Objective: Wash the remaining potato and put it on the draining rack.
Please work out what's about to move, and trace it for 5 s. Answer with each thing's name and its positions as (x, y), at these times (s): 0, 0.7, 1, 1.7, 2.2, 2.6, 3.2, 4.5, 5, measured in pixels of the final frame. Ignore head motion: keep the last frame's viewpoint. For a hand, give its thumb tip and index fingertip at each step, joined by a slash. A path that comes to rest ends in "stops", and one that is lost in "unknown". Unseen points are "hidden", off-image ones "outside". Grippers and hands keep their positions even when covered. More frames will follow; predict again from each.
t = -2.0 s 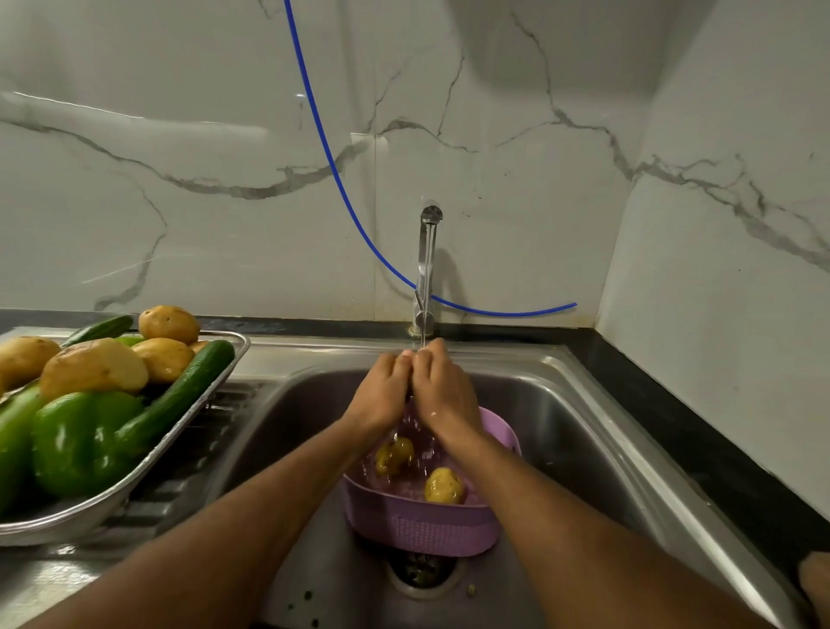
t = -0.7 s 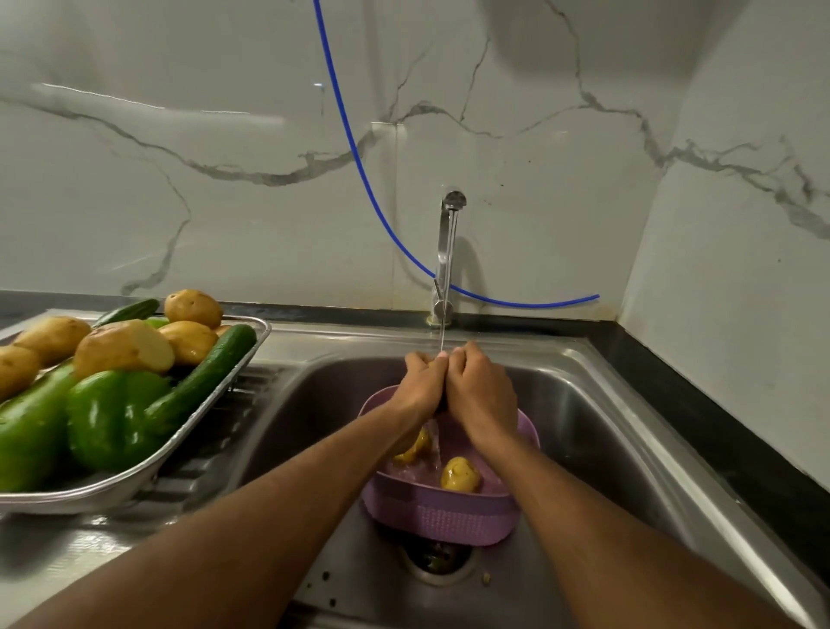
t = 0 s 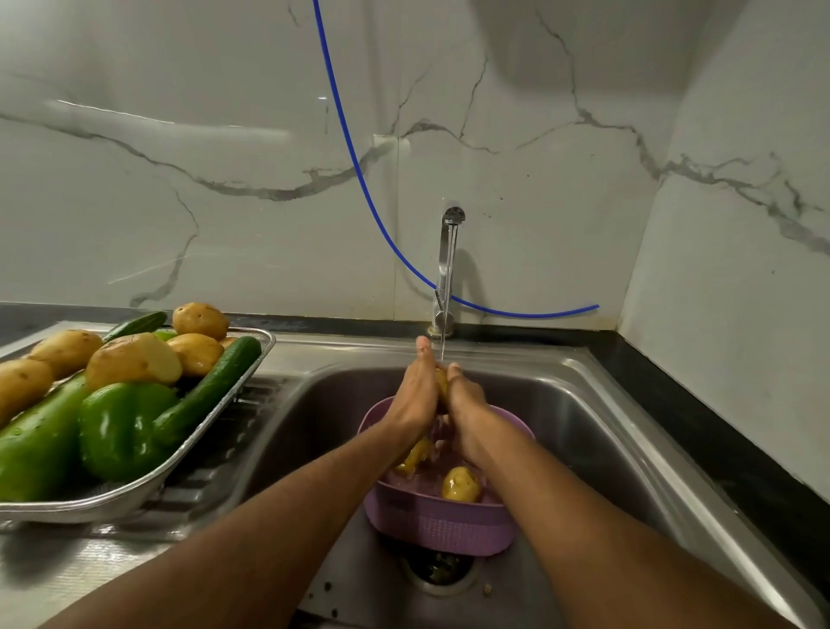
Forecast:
oval yellow potato: (441, 385) (453, 401) (458, 408) (443, 404) (446, 404) (456, 439) (393, 385) hidden (156, 322)
round yellow potato: (460, 485) (460, 485) (460, 485) (460, 485) (460, 485) (460, 485) (456, 483) (451, 486) (447, 417)
left hand: (430, 332)/(453, 369) (444, 342)/(460, 376) (451, 372)/(450, 382) (434, 369)/(447, 378) (433, 378)/(445, 390) (461, 459)/(455, 447) (391, 420)/(407, 359) (290, 278)/(289, 270) (415, 370)/(425, 377)
right hand: (442, 364)/(427, 382) (436, 436)/(448, 421) (448, 371)/(443, 388) (443, 376)/(449, 385) (461, 383)/(451, 384) (472, 408)/(464, 420) (452, 495)/(455, 482) (457, 495)/(444, 476) (437, 415)/(451, 407)

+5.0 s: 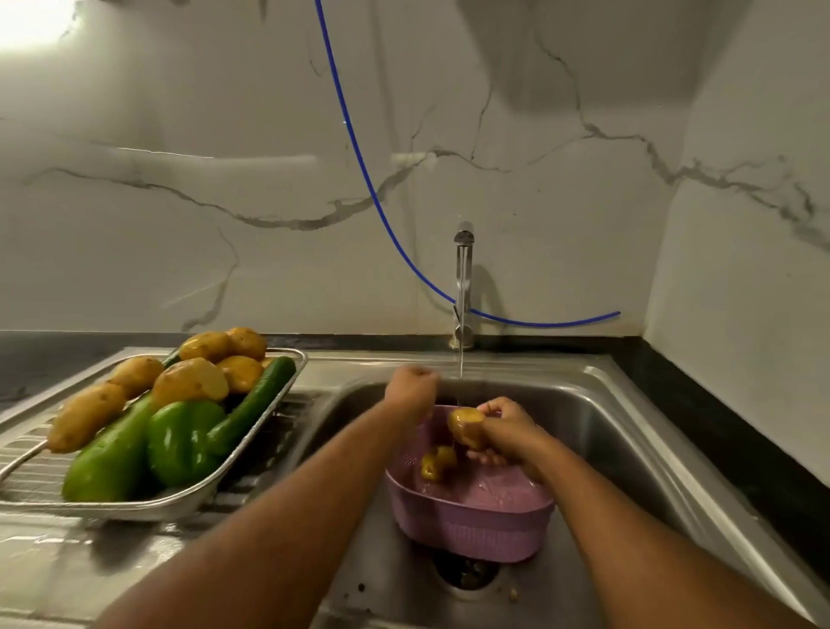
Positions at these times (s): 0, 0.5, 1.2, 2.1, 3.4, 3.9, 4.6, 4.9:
round yellow potato: (468, 427) (470, 402) (459, 417) (456, 389) (458, 398) stops
left hand: (436, 382)/(445, 389) (459, 399)/(475, 400) (448, 388)/(467, 392) (431, 371)/(443, 380) (443, 392)/(463, 390) (436, 392)/(454, 399) (447, 378)/(462, 399) (448, 371)/(463, 395)
right hand: (459, 424)/(472, 417) (467, 375)/(471, 380) (459, 386)/(465, 386) (463, 384)/(460, 372) (461, 378)/(457, 383) (459, 390)/(451, 388) (455, 380)/(445, 383) (459, 374)/(457, 386)

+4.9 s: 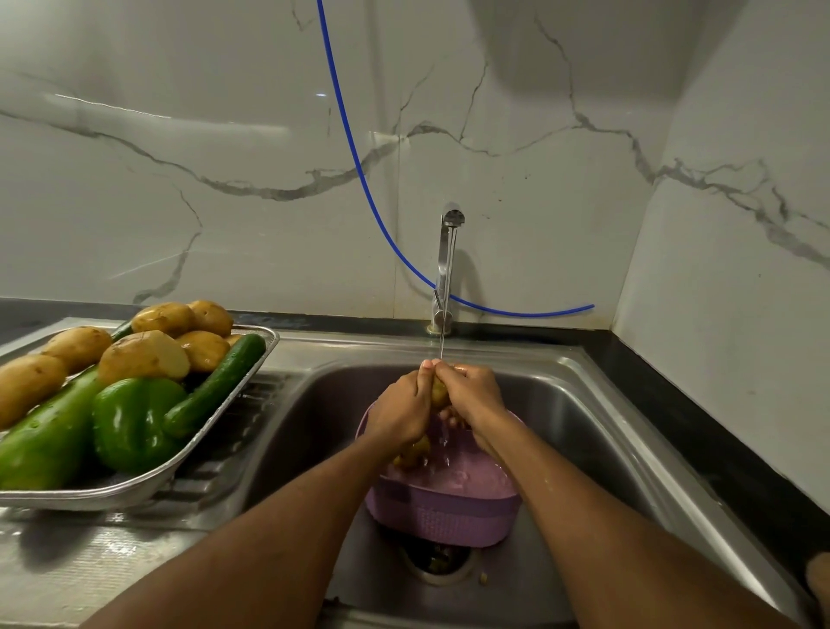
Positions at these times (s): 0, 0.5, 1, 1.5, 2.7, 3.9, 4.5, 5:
left hand: (429, 356)/(441, 381) (426, 360)/(430, 387) (429, 367)/(438, 386) (418, 367)/(442, 403) (446, 370)/(446, 386) (412, 357)/(434, 384) (446, 387)/(434, 358) (452, 397)/(460, 358)
right hand: (439, 360)/(435, 372) (439, 368)/(428, 377) (439, 369)/(431, 370) (436, 361)/(434, 369) (461, 361)/(446, 384) (431, 360)/(429, 363) (463, 386)/(439, 379) (462, 351)/(451, 374)

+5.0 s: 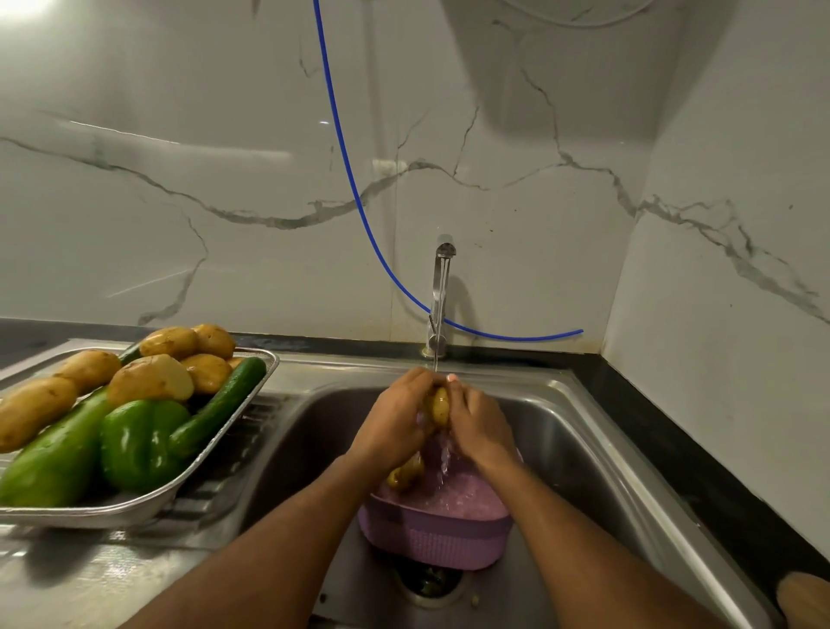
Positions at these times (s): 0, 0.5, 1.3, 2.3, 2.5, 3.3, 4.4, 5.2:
round yellow potato: (438, 406) (455, 374) (435, 435) (236, 347) (209, 365) stops
small spotted yellow potato: (405, 472) (405, 472) (405, 472) (405, 472) (405, 472) (405, 472) (446, 458) (426, 408)
left hand: (444, 419)/(451, 381) (444, 365)/(448, 364) (437, 427)/(429, 412) (233, 343)/(235, 331) (214, 369)/(223, 351) (365, 388)/(364, 355) (446, 477)/(437, 445) (439, 412)/(436, 407)
right hand: (454, 375)/(444, 397) (474, 355)/(461, 365) (442, 391)/(434, 416) (426, 441)/(425, 453) (422, 445)/(420, 455) (438, 438)/(435, 449) (441, 429)/(441, 446) (420, 387)/(422, 398)

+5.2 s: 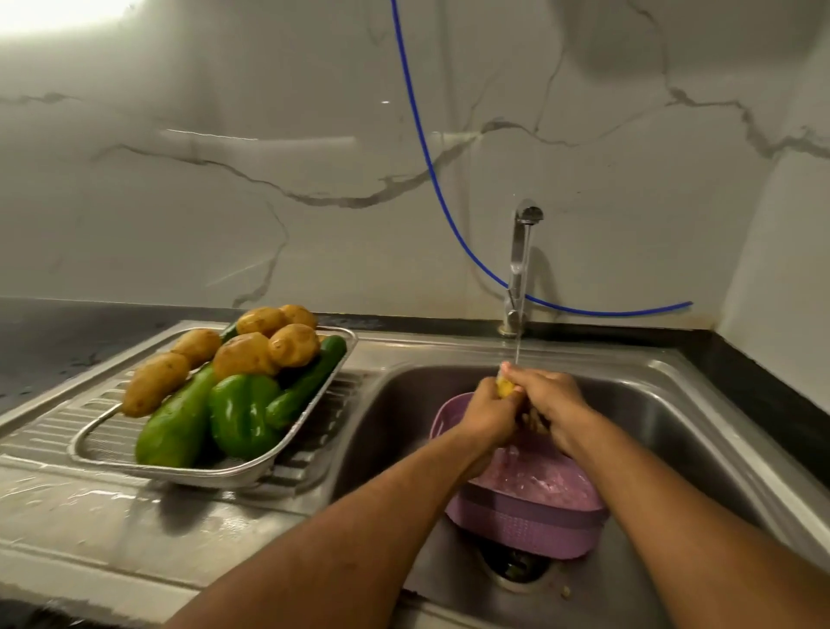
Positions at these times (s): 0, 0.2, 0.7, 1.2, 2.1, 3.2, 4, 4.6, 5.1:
small spotted yellow potato: (507, 388) (503, 383) (512, 387) (521, 392) (524, 394) (520, 385) (521, 373) (521, 364) (509, 387)
left hand: (522, 393)/(518, 388) (508, 385)/(514, 380) (499, 367)/(522, 380) (508, 366)/(528, 385) (519, 376)/(529, 410) (519, 376)/(527, 384) (499, 348)/(521, 375) (513, 341)/(516, 361) (493, 375)/(512, 407)
right hand: (500, 366)/(502, 378) (514, 379)/(505, 373) (518, 367)/(517, 370) (512, 362)/(517, 369) (527, 364)/(519, 372) (529, 353)/(527, 360) (518, 347)/(525, 352) (535, 356)/(506, 385) (533, 349)/(527, 381)

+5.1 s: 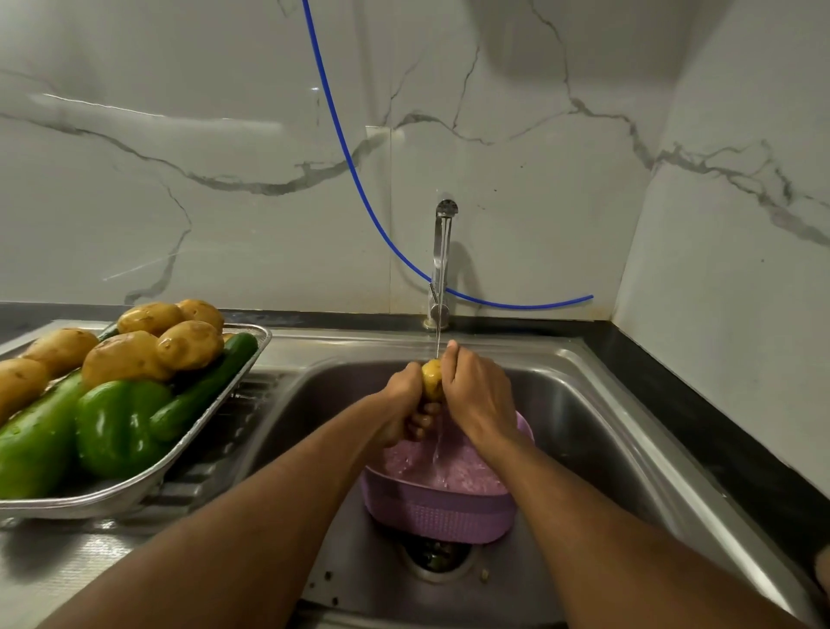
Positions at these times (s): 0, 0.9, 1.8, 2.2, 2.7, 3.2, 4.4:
left hand: (418, 368)/(435, 399) (436, 368)/(456, 381) (438, 370)/(461, 369) (428, 360)/(439, 363) (459, 363)/(465, 372) (418, 365)/(439, 401) (420, 358)/(425, 390)
right hand: (454, 341)/(449, 372) (448, 349)/(446, 369) (450, 351)/(449, 371) (440, 348)/(443, 365) (470, 353)/(447, 382) (437, 344)/(443, 366) (447, 352)/(439, 394)

